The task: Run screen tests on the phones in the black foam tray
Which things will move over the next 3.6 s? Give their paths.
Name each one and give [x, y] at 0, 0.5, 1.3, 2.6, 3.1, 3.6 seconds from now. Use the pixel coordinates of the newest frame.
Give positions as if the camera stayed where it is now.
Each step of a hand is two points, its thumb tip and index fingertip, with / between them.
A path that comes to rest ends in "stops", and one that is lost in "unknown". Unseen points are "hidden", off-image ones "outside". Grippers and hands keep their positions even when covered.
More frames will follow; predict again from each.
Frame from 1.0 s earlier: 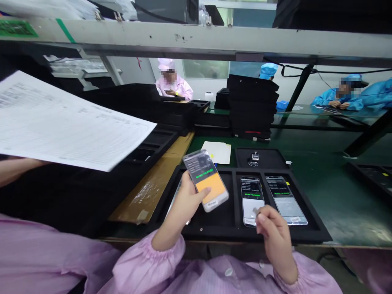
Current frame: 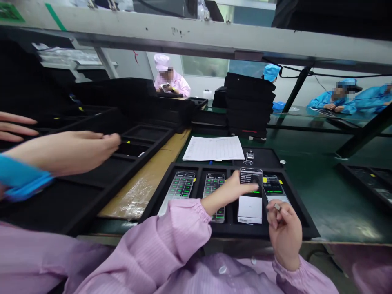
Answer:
smartphone with yellow tab: [251, 196] [249, 176] [247, 197] stops
smartphone with yellow tab: [277, 193] [277, 193] [277, 193] [284, 173] [270, 158] hidden
small metal USB dongle: [277, 207] [258, 209] [307, 198] [311, 213] [302, 204] hidden
left hand: [254, 187]/[250, 177] [256, 186]/[247, 170] [251, 192]/[245, 184] [292, 182]/[288, 162] [282, 169]/[274, 154] unknown
right hand: [279, 208]/[280, 221] [255, 208]/[253, 214] [307, 198]/[306, 209] [317, 211]/[315, 218] [308, 205]/[306, 220] [308, 160]/[319, 167]

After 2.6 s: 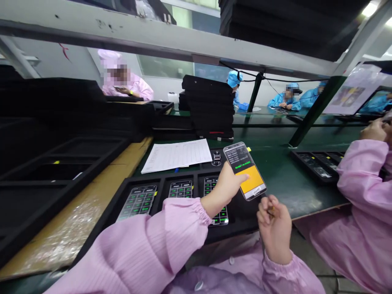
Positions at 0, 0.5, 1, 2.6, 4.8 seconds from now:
smartphone with yellow tab: [244, 171] [230, 159] hidden [237, 194] [237, 194]
small metal USB dongle: [269, 203] [261, 197] hidden [237, 162] [237, 162]
left hand: [250, 179]/[246, 160] [240, 168]/[233, 154] unknown
right hand: [270, 201]/[271, 207] [262, 198]/[263, 211] [259, 156]/[268, 161] [252, 207]/[246, 205] unknown

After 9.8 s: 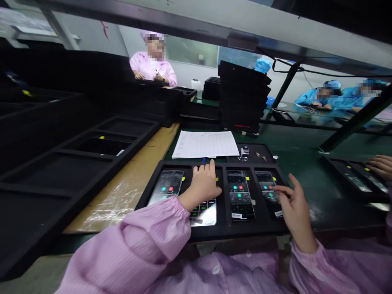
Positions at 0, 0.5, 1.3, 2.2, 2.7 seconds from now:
left hand: [215, 187]/[212, 161] [216, 189]/[212, 160] [165, 210]/[171, 182] [165, 209]/[173, 192] [166, 208]/[173, 190]
right hand: [276, 193]/[286, 175] [252, 203]/[245, 181] [223, 210]/[217, 185] [256, 205]/[248, 198] [287, 202]/[276, 194]

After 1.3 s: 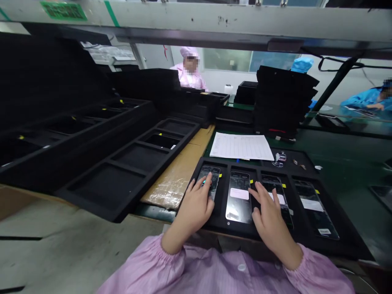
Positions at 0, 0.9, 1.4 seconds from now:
left hand: [207, 198]/[212, 175] [209, 196]/[215, 183] [210, 196]/[215, 181]
right hand: [259, 209]/[255, 184] [295, 212]/[285, 204] [334, 218]/[319, 206]

